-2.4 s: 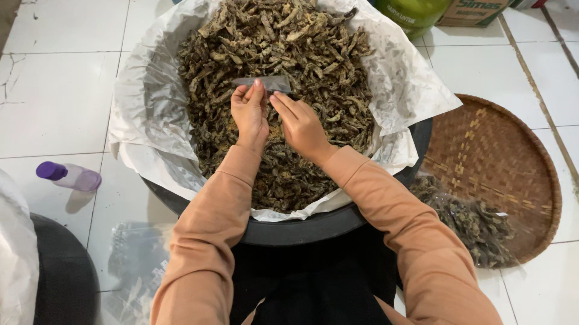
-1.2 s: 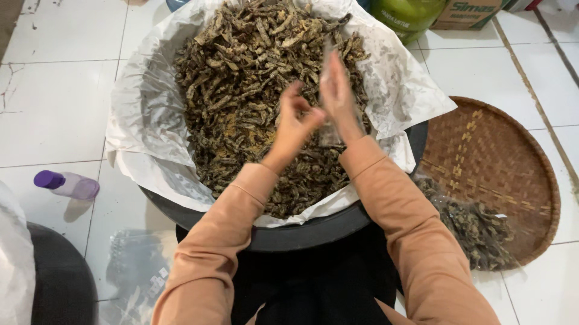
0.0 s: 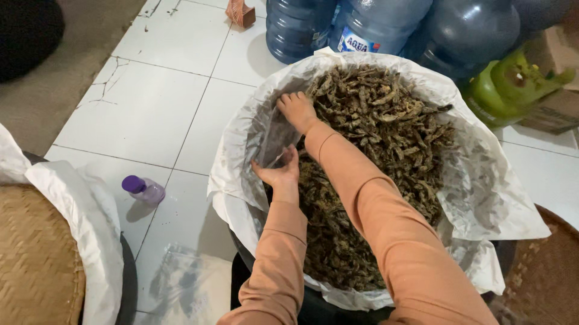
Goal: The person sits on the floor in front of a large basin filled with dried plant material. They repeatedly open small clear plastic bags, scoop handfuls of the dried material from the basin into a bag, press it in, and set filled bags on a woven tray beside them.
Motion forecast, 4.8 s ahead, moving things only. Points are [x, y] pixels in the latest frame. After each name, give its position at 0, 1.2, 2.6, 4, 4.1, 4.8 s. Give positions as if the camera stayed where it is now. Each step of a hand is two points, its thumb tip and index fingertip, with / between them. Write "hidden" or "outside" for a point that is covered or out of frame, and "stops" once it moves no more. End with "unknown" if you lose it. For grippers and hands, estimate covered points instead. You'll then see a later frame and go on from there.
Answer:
small clear plastic bag: [276, 140] [318, 148] [334, 145] [317, 148] [326, 152] [327, 152]
handful of dried brown plant pieces: hidden [361, 110] [427, 141] [371, 179] [407, 168] hidden
left hand: [249, 159]/[272, 149] [282, 148]/[307, 147] [302, 151]/[322, 142] [293, 135]/[306, 132] [301, 144]/[312, 141] [303, 142]/[315, 137]
right hand: [287, 109]/[274, 94] [362, 139]/[350, 99] [417, 145]/[438, 143] [365, 177]/[372, 169] [405, 171]/[421, 169] [353, 179]/[350, 170]

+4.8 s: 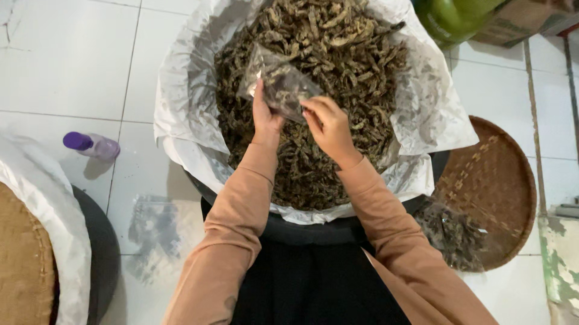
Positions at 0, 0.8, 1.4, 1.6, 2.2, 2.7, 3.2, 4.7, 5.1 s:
small clear plastic bag: [280, 86] [264, 79] [255, 76] [258, 76] [267, 90] [272, 76] [265, 73] [251, 73] [264, 69]
left hand: [257, 78]/[269, 71] [235, 76]/[250, 65] [227, 74]/[241, 63] [230, 75]/[244, 66] [235, 80]/[254, 61] [256, 73]/[267, 63] [248, 71]/[264, 62] [219, 67]/[238, 56] [232, 64]/[249, 54]
right hand: [306, 111]/[302, 102] [303, 127]/[309, 117] [274, 130]/[270, 123] [299, 104]/[300, 98] [303, 119]/[312, 124] [297, 108]/[301, 113] [293, 99]/[286, 89] [281, 86]/[280, 83] [292, 76]/[291, 70]

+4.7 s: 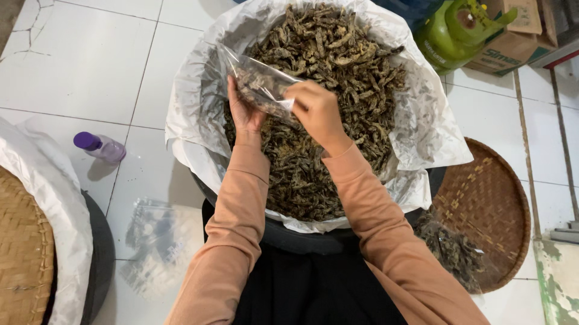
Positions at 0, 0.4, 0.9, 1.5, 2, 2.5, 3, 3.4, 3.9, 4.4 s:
small clear plastic bag: [261, 85] [273, 83] [267, 82] [267, 84] [289, 96] [290, 94] [334, 119] [327, 125] [330, 136] [420, 138]
left hand: [230, 78]/[248, 70] [242, 76]/[259, 68] [228, 85]/[247, 77] [234, 87]/[250, 76] [269, 88]/[284, 87] [263, 91]/[281, 87] [304, 104]/[321, 101] [316, 122]/[326, 118] [322, 127]/[334, 129] [422, 166]/[432, 166]
right hand: [289, 98]/[288, 95] [299, 89]/[299, 84] [315, 82]/[307, 78] [314, 132]/[313, 128] [317, 105]/[315, 103] [349, 99]/[345, 92] [383, 137]/[387, 136] [364, 146]/[365, 143] [361, 156]/[363, 144] [433, 186]/[449, 166]

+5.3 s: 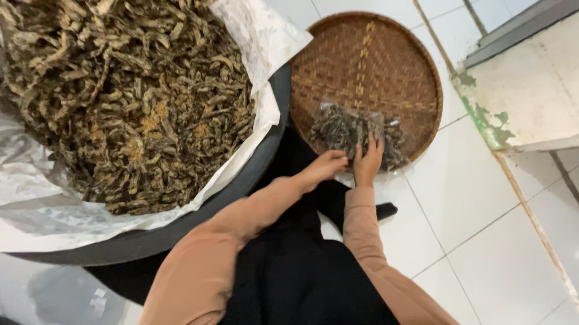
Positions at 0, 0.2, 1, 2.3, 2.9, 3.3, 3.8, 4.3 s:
small clear plastic bag: hidden hidden hidden [92, 134] [44, 143] [62, 76] [49, 118] [112, 109]
left hand: [347, 158]/[349, 154] [282, 220]/[294, 215] [132, 250]/[84, 257] [113, 126]/[64, 144] [163, 141]/[141, 128] [138, 113]/[84, 84] outside [45, 113]/[68, 111]
right hand: [359, 141]/[371, 129] [364, 144]/[366, 139] [113, 128]/[100, 125] [128, 119]/[102, 116] [162, 145]/[149, 143] [121, 125]/[55, 100] [180, 145]/[135, 131] [229, 155]/[177, 144]

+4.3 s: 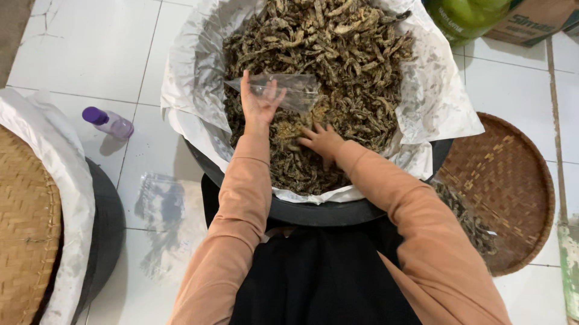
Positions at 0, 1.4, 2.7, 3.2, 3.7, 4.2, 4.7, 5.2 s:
small clear plastic bag: [279, 91] [295, 87] [287, 94] [295, 85] [302, 85] [293, 82] [290, 84] [282, 88]
handful of dried brown plant pieces: hidden hidden hidden [373, 94] [352, 77] [325, 64] [307, 77] [295, 91]
left hand: [245, 73]/[247, 75] [256, 89]/[280, 85] [247, 81]/[282, 71] [252, 87]/[277, 84] [252, 86]/[278, 77] [246, 99]/[273, 85] [253, 93]/[276, 80] [245, 95]/[260, 75]
right hand: [331, 172]/[297, 139] [319, 95]/[311, 67] [351, 169]/[345, 137] [377, 107]/[375, 82] [354, 81]/[341, 63] [323, 78]/[322, 51] [310, 85]/[318, 74] [309, 108]/[307, 95]

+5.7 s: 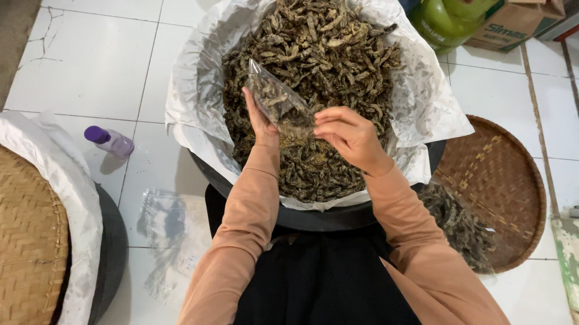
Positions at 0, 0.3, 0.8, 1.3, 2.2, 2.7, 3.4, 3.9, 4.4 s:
small clear plastic bag: [280, 101] [280, 98] [273, 88] [293, 92] [426, 196] [429, 201] hidden hidden hidden
small clear plastic bag: hidden hidden hidden hidden hidden hidden [181, 127] [270, 132] [261, 108]
left hand: [243, 89]/[260, 78] [250, 88]/[264, 77] [254, 87]/[266, 79] [298, 94]/[306, 94] [156, 178]/[137, 171] [200, 224]/[195, 214] [189, 145]/[182, 150] [315, 175]/[291, 148] [325, 185]/[312, 156]
right hand: [321, 129]/[318, 127] [318, 121]/[317, 119] [303, 104]/[294, 91] [307, 133]/[307, 108] [410, 192]/[432, 186] [437, 199]/[442, 196] [387, 132]/[390, 129] [316, 164]/[308, 152] [299, 168]/[292, 145]

